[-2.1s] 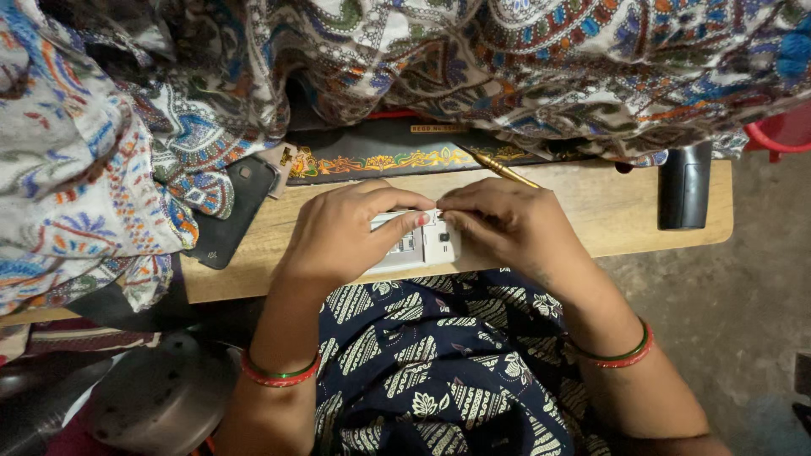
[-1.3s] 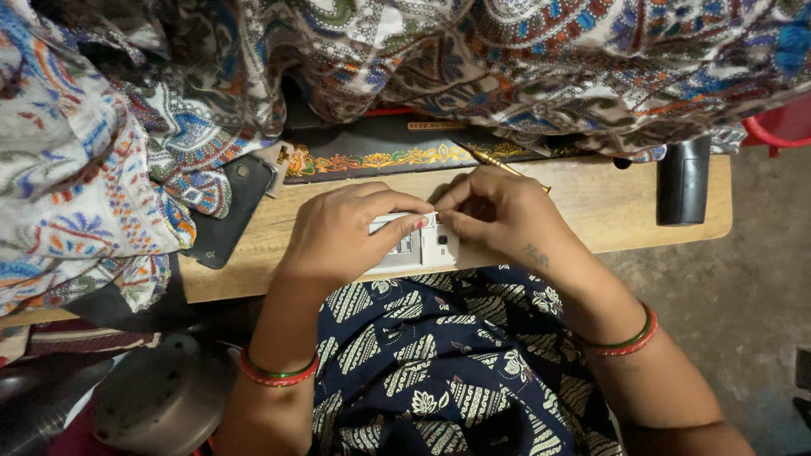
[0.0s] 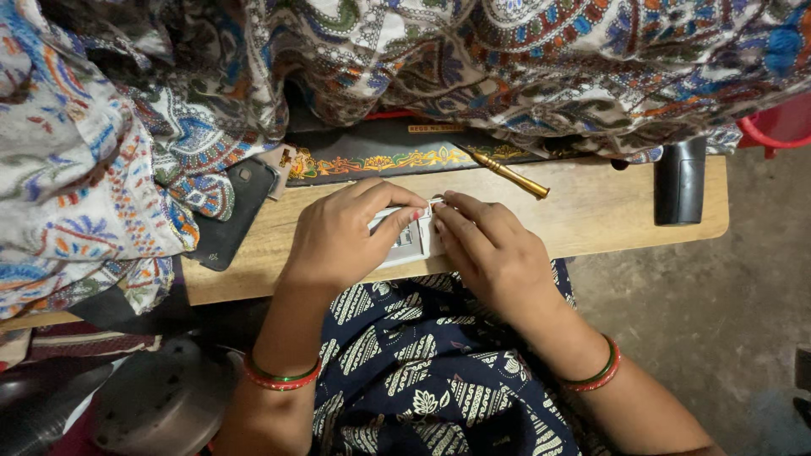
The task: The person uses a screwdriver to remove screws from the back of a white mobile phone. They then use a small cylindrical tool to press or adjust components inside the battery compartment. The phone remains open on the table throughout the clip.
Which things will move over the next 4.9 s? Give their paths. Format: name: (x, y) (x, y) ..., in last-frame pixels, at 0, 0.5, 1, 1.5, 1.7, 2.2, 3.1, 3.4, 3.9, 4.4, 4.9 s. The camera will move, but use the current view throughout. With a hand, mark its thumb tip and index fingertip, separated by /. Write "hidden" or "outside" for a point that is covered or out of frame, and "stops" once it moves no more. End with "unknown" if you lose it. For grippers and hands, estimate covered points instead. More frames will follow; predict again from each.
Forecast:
small white plastic phone cover piece: (431, 206) (432, 203) (437, 205) (482, 215) (480, 217) (470, 207) (440, 212) (438, 213) (429, 211) (431, 215) (427, 209)
right hand: (442, 229)/(441, 203) (466, 252)/(440, 200) (462, 247)/(446, 203) (517, 225)/(520, 208) (488, 220)/(495, 198) (489, 207)/(494, 202) (470, 223)/(454, 210) (470, 227)/(449, 207) (463, 231)/(444, 203) (455, 219)/(450, 199) (455, 200)/(446, 197)

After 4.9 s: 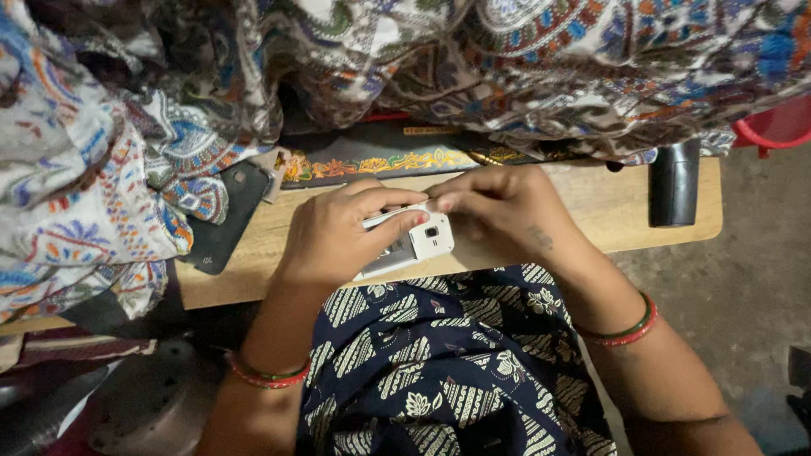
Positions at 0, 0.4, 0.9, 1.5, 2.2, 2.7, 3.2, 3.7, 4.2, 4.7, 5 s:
white mobile phone: (397, 242) (399, 243) (397, 242) (399, 240) (406, 243) (416, 248) (417, 253) (404, 236) stops
gold screwdriver: (489, 160) (489, 160) (489, 160) (489, 160) (489, 160) (489, 160) (489, 160) (497, 182) (531, 179) (502, 200) (502, 200)
left hand: (419, 221)/(416, 199) (419, 225)/(416, 201) (422, 222)/(416, 201) (426, 216)/(417, 200) (432, 232)/(424, 211) (441, 239)/(433, 218) (436, 228)/(428, 208) (419, 202)/(415, 188) (420, 199)/(414, 193) stops
right hand: (449, 203)/(441, 200) (506, 239)/(506, 227) (490, 235)/(501, 228) (455, 211)/(460, 203) (457, 215)/(461, 206) (475, 220)/(466, 213) (463, 219)/(459, 204) (519, 204)/(529, 194) (563, 184)/(567, 179) (533, 213)/(538, 197) (537, 214)/(542, 198)

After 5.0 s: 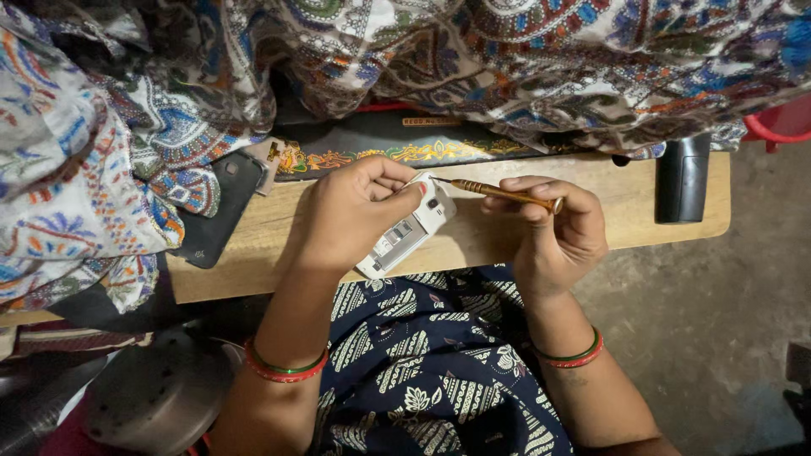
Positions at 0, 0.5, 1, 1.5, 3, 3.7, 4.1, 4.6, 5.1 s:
gold screwdriver: (499, 193) (491, 197) (472, 208) (476, 188) (472, 170) (460, 180) (469, 160) (473, 170) (465, 175)
left hand: (413, 197)/(409, 188) (417, 192)/(413, 183) (418, 196)/(407, 189) (419, 196)/(412, 183) (412, 196)/(411, 181) (415, 193)/(411, 182) (413, 193)/(412, 181) (420, 191)/(415, 177) (418, 192)/(434, 164)
right hand: (535, 207)/(540, 189) (522, 215)/(528, 197) (483, 214)/(500, 209) (445, 181)/(480, 175) (435, 172)/(461, 164) (444, 186)/(455, 173) (443, 171)/(446, 162) (467, 180)/(455, 172) (456, 189)/(450, 173)

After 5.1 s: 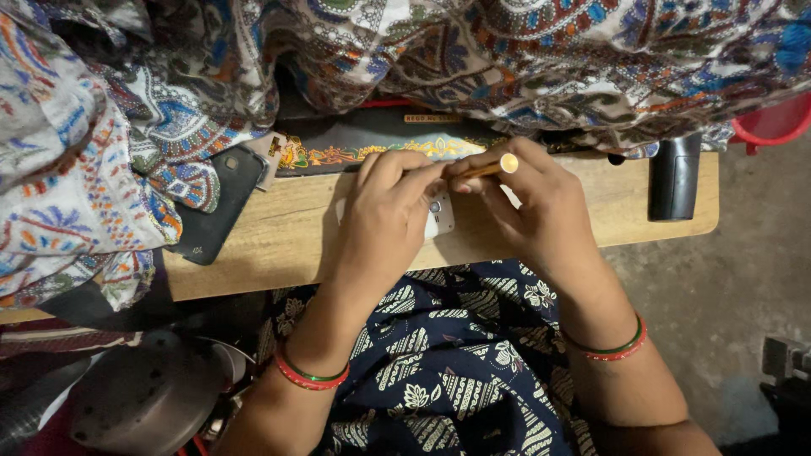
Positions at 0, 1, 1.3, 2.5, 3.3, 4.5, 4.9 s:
gold screwdriver: (478, 171) (462, 153) (452, 153) (454, 160) (454, 167) (577, 142) (564, 145)
left hand: (430, 187)/(447, 160) (430, 182)/(436, 164) (427, 180)/(429, 156) (442, 178)/(442, 157) (436, 183)/(439, 159) (416, 152)/(433, 133) (343, 200)/(360, 187)
right hand: (468, 185)/(463, 169) (460, 164)/(472, 146) (444, 167)/(462, 149) (451, 169)/(476, 152) (443, 178)/(474, 158) (567, 137)/(585, 138) (559, 147)/(574, 134)

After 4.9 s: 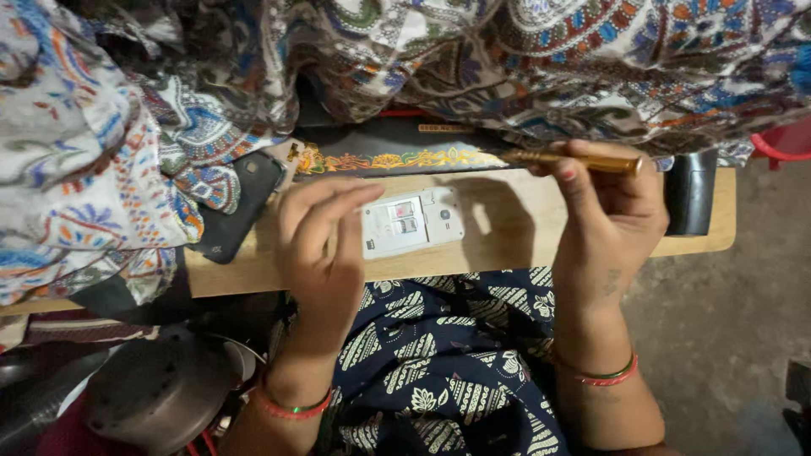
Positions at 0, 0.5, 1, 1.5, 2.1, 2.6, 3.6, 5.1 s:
gold screwdriver: (570, 161) (311, 248) (247, 261) (256, 251) (276, 225) (274, 224) (525, 237) (520, 246)
left hand: (354, 207)/(372, 196) (360, 261)/(345, 242) (359, 257)/(332, 230) (363, 260)/(337, 229) (223, 248)/(207, 232) (216, 241)/(214, 233) (384, 247)/(391, 227) (445, 253)/(447, 235)
right hand: (565, 163)/(580, 151) (323, 262)/(320, 238) (262, 270)/(244, 250) (262, 261)/(258, 239) (282, 238)/(281, 217) (282, 234)/(282, 216) (537, 245)/(543, 232) (530, 255)/(535, 240)

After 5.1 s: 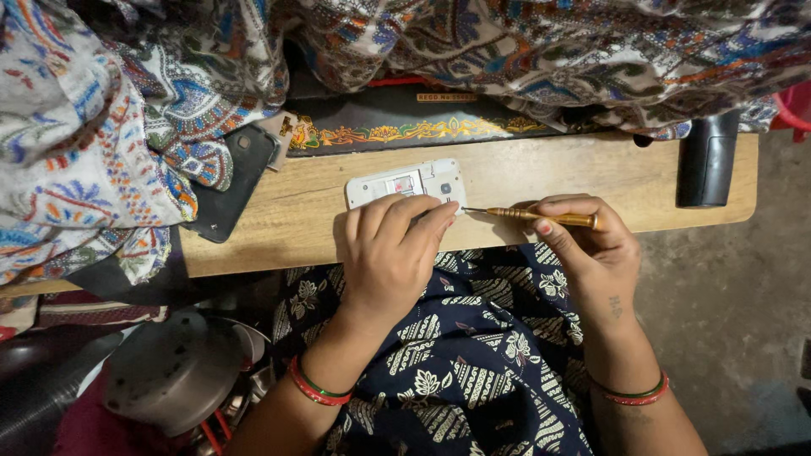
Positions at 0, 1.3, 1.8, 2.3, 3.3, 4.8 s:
gold screwdriver: (531, 215) (534, 215) (539, 212) (530, 218) (507, 205) (488, 193)
left hand: (451, 223)/(452, 204) (442, 239)/(454, 204) (445, 230)/(453, 207) (447, 229)/(449, 206) (439, 214)/(450, 197) (449, 210)/(461, 185)
right hand: (541, 224)/(546, 209) (545, 223)/(551, 208) (554, 219)/(556, 207) (537, 225)/(545, 214) (502, 212)/(524, 198) (475, 205)/(483, 187)

